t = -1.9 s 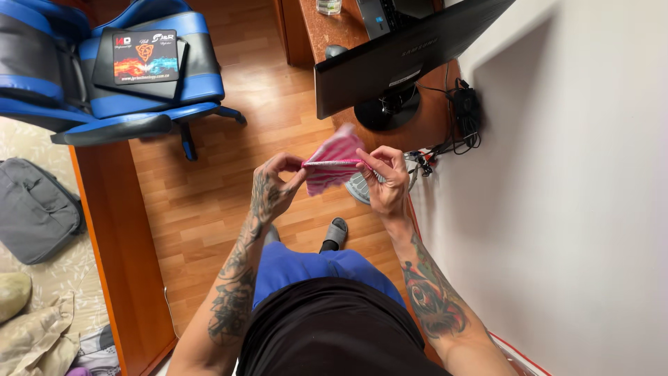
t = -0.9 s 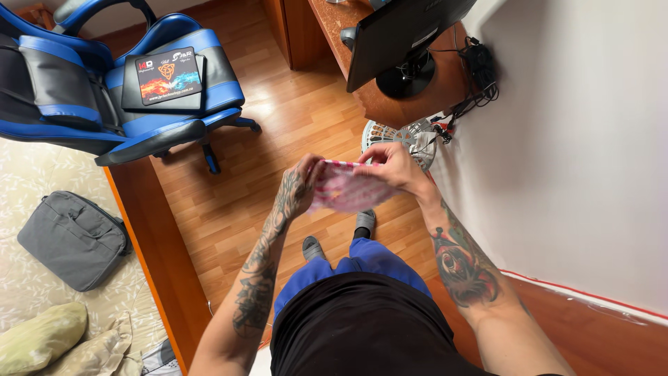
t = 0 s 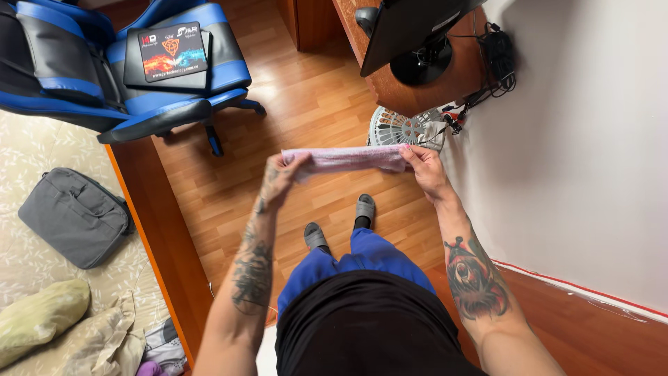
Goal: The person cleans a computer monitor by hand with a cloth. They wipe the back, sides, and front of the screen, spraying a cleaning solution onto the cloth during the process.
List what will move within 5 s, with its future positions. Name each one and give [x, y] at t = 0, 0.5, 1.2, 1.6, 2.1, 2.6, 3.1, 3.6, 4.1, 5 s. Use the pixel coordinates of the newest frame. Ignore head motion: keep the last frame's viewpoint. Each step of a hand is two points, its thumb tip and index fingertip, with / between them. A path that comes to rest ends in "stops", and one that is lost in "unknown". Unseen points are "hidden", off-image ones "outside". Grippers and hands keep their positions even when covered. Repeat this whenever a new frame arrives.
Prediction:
pink and white striped cloth: [347, 160] [355, 138] [389, 122] [391, 113] [335, 51] [350, 76] [370, 16] outside outside outside
left hand: [305, 159]/[308, 165] [295, 122]/[291, 127] [359, 121]/[362, 100] [365, 114]/[367, 108] [347, 61]/[354, 55] [362, 81]/[346, 70] [386, 23]/outside outside outside outside
right hand: [404, 153]/[394, 152] [435, 134]/[421, 129] [417, 117]/[400, 101] [396, 116]/[389, 103] [414, 26]/outside [412, 0]/outside [421, 9]/outside outside outside outside

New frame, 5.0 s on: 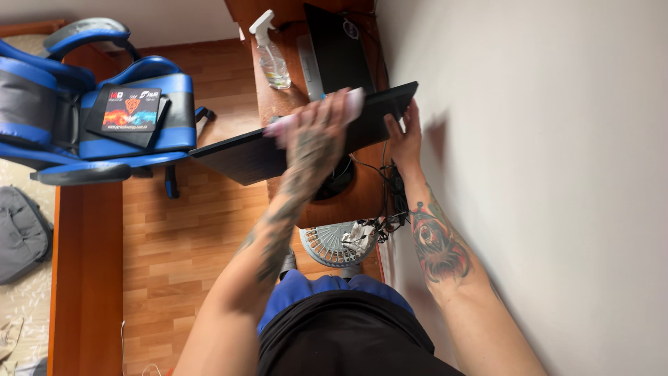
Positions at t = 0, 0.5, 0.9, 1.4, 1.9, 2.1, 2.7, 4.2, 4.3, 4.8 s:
pink and white striped cloth: [315, 115] [396, 94] [388, 91] [394, 129] [343, 162] [336, 163] [333, 170] [305, 183] [315, 183] [326, 159]
left hand: [343, 124]/[339, 90] [379, 100]/[378, 66] [334, 123]/[316, 93] [333, 122]/[324, 93] [337, 117]/[328, 89] [338, 114]/[327, 84] [262, 154]/[257, 138] [240, 146]/[237, 120] [238, 145]/[237, 121] [234, 144]/[237, 123]
right hand: [388, 115]/[407, 94] [411, 108]/[422, 82] [403, 98]/[392, 87] [387, 134]/[378, 137] [344, 154]/[339, 143] [334, 154]/[322, 156] [347, 169]/[348, 159] [311, 177]/[309, 171] [328, 180]/[321, 178] [332, 153]/[338, 153]

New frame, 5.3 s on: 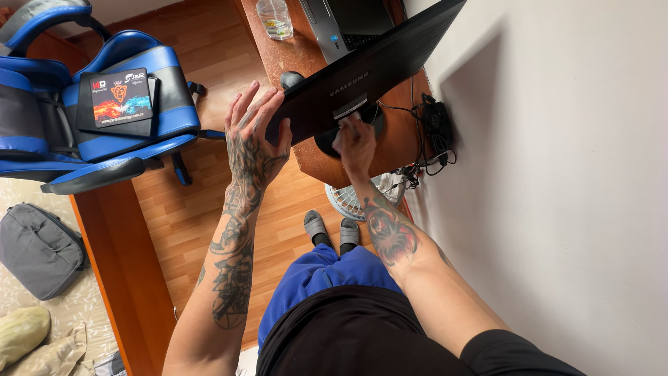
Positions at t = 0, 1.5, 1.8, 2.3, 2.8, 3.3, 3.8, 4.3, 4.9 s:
pink and white striped cloth: [350, 125] [325, 141] [287, 135] [297, 153] [232, 198] [174, 218] [138, 186] [114, 130] [99, 84]
left hand: [283, 119]/[281, 92] [249, 194]/[245, 182] [259, 194]/[254, 183] [247, 227]/[243, 218] [213, 232]/[205, 220] [155, 208]/[166, 209] [106, 170]/[106, 170] [58, 112]/[73, 113] [56, 93]/[68, 90]
right hand: [346, 126]/[348, 120] [319, 150]/[320, 142] [281, 149]/[285, 134] [299, 164]/[298, 158] [244, 188]/[237, 179] [171, 216]/[177, 189] [167, 160]/[166, 158] [152, 120]/[161, 118] [139, 101]/[141, 91]

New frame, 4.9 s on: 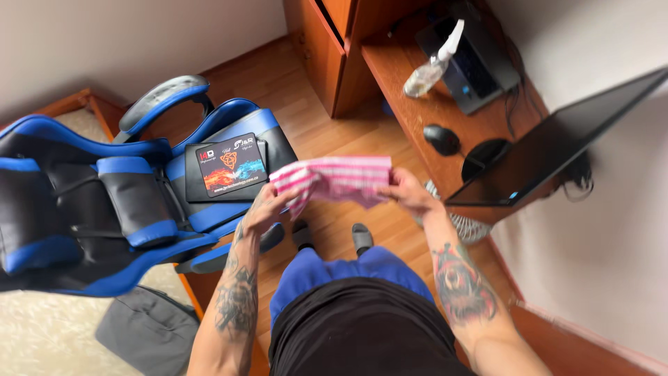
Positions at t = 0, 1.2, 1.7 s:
pink and white striped cloth: [334, 180] [388, 179] [436, 182]
left hand: [299, 194]/[304, 189] [349, 150]/[344, 129] [440, 220]/[451, 188]
right hand: [375, 191]/[366, 180] [451, 190]/[442, 184] [452, 187]/[444, 176]

